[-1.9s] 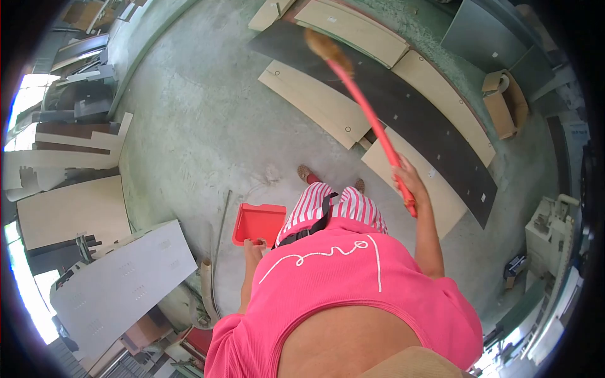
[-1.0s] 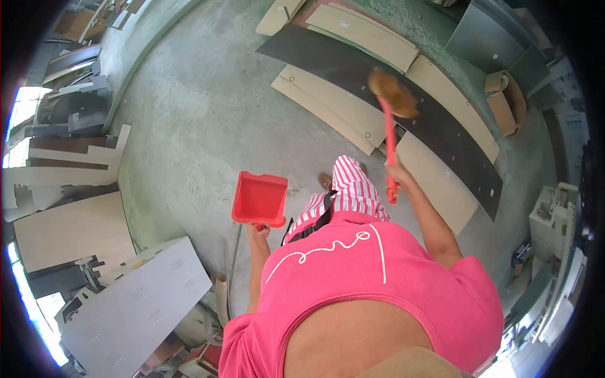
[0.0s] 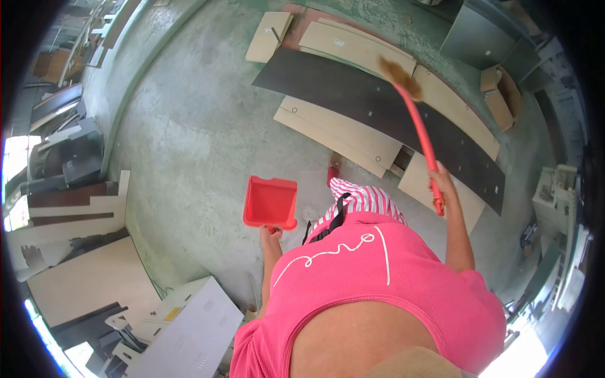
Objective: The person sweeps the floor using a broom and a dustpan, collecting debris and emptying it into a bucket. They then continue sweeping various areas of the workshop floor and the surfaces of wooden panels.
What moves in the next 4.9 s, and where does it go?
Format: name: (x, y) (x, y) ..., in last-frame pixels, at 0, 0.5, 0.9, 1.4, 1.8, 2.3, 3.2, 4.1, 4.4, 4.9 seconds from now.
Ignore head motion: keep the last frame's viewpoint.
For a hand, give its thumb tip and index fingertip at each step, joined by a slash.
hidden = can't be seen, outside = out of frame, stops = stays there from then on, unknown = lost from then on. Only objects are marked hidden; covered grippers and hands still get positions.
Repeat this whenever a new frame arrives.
red-handled straw broom: (417, 123) (420, 105) (364, 69) (326, 49) (308, 49) (279, 50) (268, 65) (449, 137) (404, 109) (243, 67)
red plastic dustpan: (270, 203) (254, 176) (259, 216) (222, 194) (217, 183) (229, 206) (225, 187) (241, 173) (231, 186) (220, 188)
left hand: (266, 222)/(271, 222) (247, 198)/(251, 198) (254, 234)/(256, 233) (221, 212)/(223, 211) (212, 206)/(215, 207) (222, 221)/(225, 221) (215, 200)/(220, 201) (231, 186)/(234, 186) (223, 198)/(226, 195) (213, 210)/(215, 208)
right hand: (431, 171)/(430, 164) (441, 120)/(445, 121) (373, 72)/(377, 71) (352, 59)/(358, 62) (328, 52)/(333, 55) (305, 54)/(309, 56) (296, 83)/(297, 77) (443, 150)/(443, 155) (390, 123)/(389, 127) (252, 82)/(256, 82)

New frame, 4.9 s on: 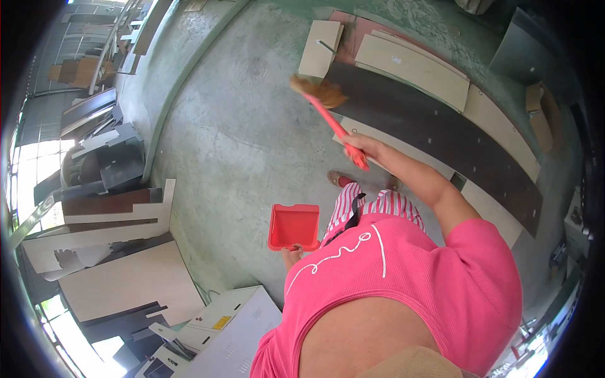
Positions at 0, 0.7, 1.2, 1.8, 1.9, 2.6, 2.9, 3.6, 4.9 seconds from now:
red-handled straw broom: (329, 118) (429, 135) (479, 176) (355, 163) (356, 176) (403, 258) (392, 226) (289, 218) (258, 221)
red plastic dustpan: (294, 228) (299, 210) (304, 198) (323, 253) (319, 262) (273, 223) (276, 233) (269, 259) (265, 256)
left hand: (288, 250)/(289, 247) (289, 226)/(293, 225) (295, 217)/(297, 216) (306, 259)/(308, 256) (303, 259)/(306, 257) (264, 238)/(268, 238) (267, 246)/(270, 246) (264, 272)/(266, 270) (260, 268)/(265, 268)
right hand: (343, 140)/(343, 136) (456, 179)/(453, 168) (482, 192)/(479, 189) (386, 164)/(384, 172) (394, 181)/(392, 188) (411, 287)/(412, 285) (388, 236)/(386, 243) (319, 240)/(323, 244) (278, 239)/(283, 239)

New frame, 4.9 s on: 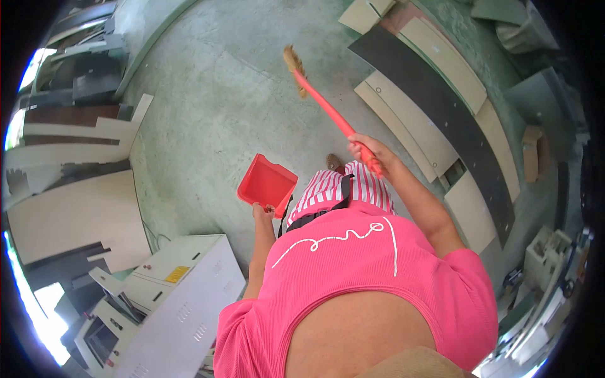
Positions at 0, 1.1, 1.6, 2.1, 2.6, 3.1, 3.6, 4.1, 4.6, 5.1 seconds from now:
red-handled straw broom: (328, 108) (358, 46) (292, 35) (357, 159) (314, 93) (298, 62) (323, 54) (276, 83) (322, 204) (259, 151)
red plastic dustpan: (268, 186) (287, 159) (315, 179) (355, 227) (359, 212) (339, 203) (324, 193) (349, 223) (336, 252) (353, 243)
left hand: (257, 201)/(263, 202) (280, 185)/(285, 181) (324, 205)/(326, 198) (369, 241)/(368, 233) (370, 230)/(371, 221) (350, 220)/(351, 209) (341, 214)/(341, 205) (360, 237)/(360, 230) (355, 267)/(352, 257) (366, 256)/(364, 249)
right hand: (352, 138)/(356, 141) (367, 62)/(373, 64) (341, 45)/(330, 41) (369, 136)/(371, 131) (334, 62)/(337, 59) (340, 30)/(334, 34) (352, 20)/(345, 24) (311, 45)/(301, 48) (323, 196)/(325, 190) (277, 119)/(281, 116)

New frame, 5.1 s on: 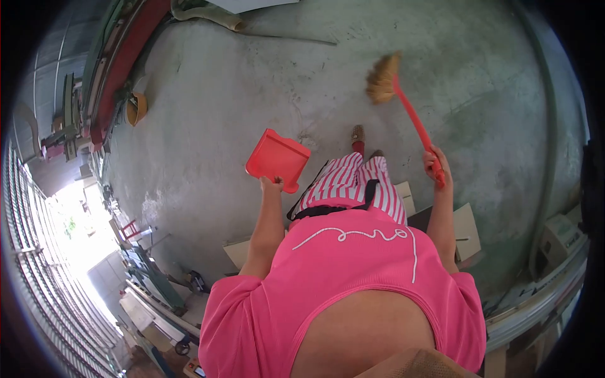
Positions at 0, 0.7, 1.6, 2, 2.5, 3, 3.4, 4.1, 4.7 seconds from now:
red-handled straw broom: (408, 110) (334, 114) (253, 85) (298, 81) (191, 74) (182, 58) (263, 38) (280, 77) (295, 96)
red plastic dustpan: (278, 162) (260, 183) (220, 173) (216, 143) (212, 139) (203, 121) (217, 125) (227, 139) (232, 128)
left hand: (262, 174)/(269, 173) (249, 195)/(256, 193) (213, 187)/(217, 186) (208, 162)/(213, 162) (203, 152)/(208, 150) (195, 141)/(198, 138) (204, 137)/(209, 139) (214, 147)/(219, 150) (217, 140)/(224, 142)
right hand: (431, 147)/(431, 152) (372, 159)/(374, 161) (284, 98)/(280, 99) (310, 108)/(314, 113) (209, 80)/(213, 83) (189, 59)/(192, 60) (286, 52)/(288, 57) (289, 117)/(296, 117) (318, 121)/(321, 125)

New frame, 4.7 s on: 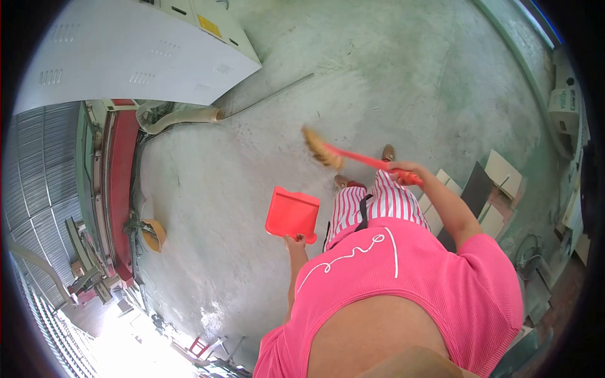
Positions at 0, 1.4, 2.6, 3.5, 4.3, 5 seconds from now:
red-handled straw broom: (354, 157) (343, 88) (381, 48) (357, 8) outside outside
red plastic dustpan: (292, 215) (314, 157) (303, 112) (303, 130) (284, 117) (276, 47)
left hand: (284, 233)/(291, 233) (306, 180)/(314, 175) (289, 131)/(296, 129) (293, 149)/(301, 149) (280, 137)/(286, 134) (263, 57)/(268, 61)
right hand: (388, 167)/(391, 170) (364, 87)/(365, 90) (420, 55)/(415, 59) (391, 17)/(390, 19) (328, 1)/(330, 5) outside

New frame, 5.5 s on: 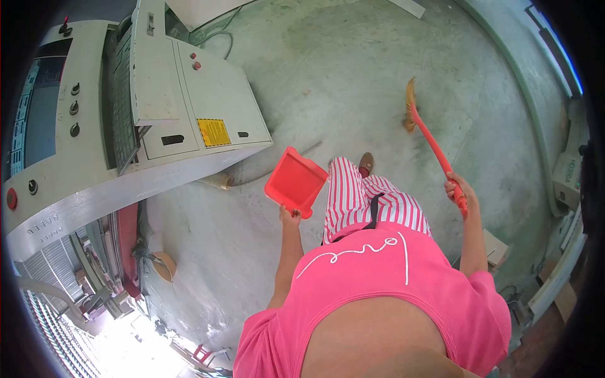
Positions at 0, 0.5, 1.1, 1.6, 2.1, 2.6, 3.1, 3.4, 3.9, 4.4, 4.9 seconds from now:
red-handled straw broom: (431, 142) (337, 115) (355, 91) (427, 97) (312, 71) (338, 34) (400, 31) (337, 5) outside outside outside
red plastic dustpan: (296, 181) (297, 201) (295, 186) (299, 158) (292, 127) (281, 94) (280, 84) (277, 78) (281, 38) (278, 22) (265, 35)
left hand: (282, 203)/(287, 204) (286, 215)/(289, 217) (281, 206)/(286, 208) (281, 177)/(287, 180) (272, 141)/(280, 144) (257, 109)/(264, 112) (257, 97)/(264, 100) (259, 86)/(266, 89) (262, 48)/(267, 49) (261, 29)/(265, 31) (251, 45)/(257, 46)
right hand: (450, 173)/(451, 177) (376, 143)/(375, 145) (384, 104)/(385, 107) (436, 129)/(437, 134) (334, 88)/(340, 90) (361, 49)/(363, 53) (406, 54)/(408, 59) (359, 24)/(362, 27) (313, 1)/(316, 4) (400, 0)/(402, 4) outside

